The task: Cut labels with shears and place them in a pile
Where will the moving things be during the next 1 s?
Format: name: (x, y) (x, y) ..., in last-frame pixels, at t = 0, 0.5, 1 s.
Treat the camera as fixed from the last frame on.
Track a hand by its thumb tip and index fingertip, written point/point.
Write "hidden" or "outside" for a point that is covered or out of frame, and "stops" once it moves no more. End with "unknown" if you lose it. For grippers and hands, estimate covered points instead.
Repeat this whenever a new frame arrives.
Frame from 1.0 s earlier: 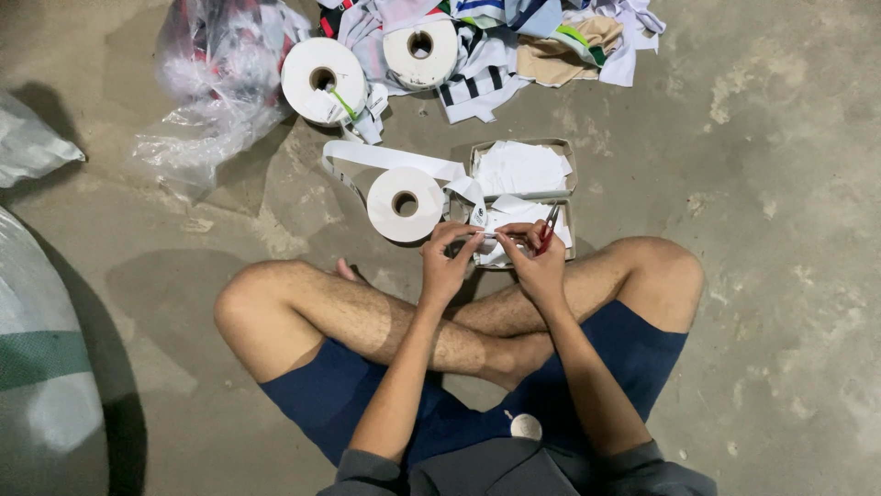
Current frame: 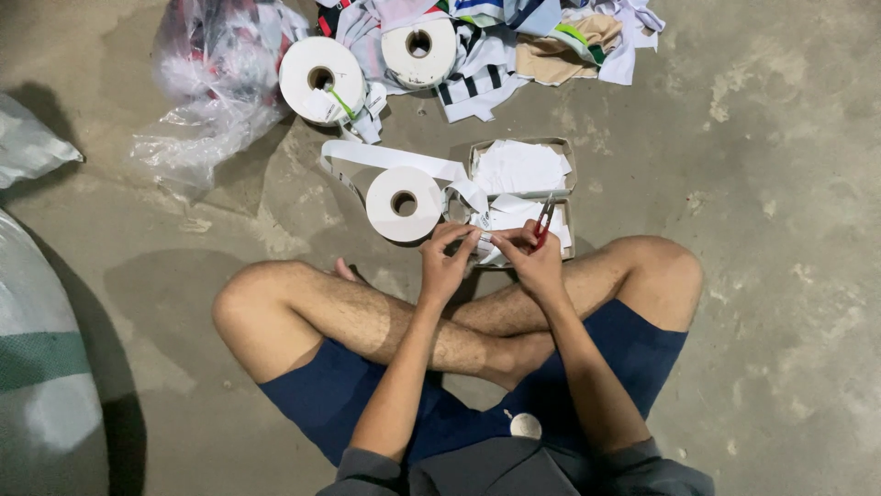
red-handled thread shears: (544, 223) (520, 225) (500, 231)
white printed label strip: (472, 204) (459, 201) (449, 208)
left hand: (478, 233)/(479, 230) (455, 224)/(460, 223) (448, 222)/(451, 221)
right hand: (492, 238)/(529, 252) (524, 226)/(519, 249) (498, 244)/(500, 227)

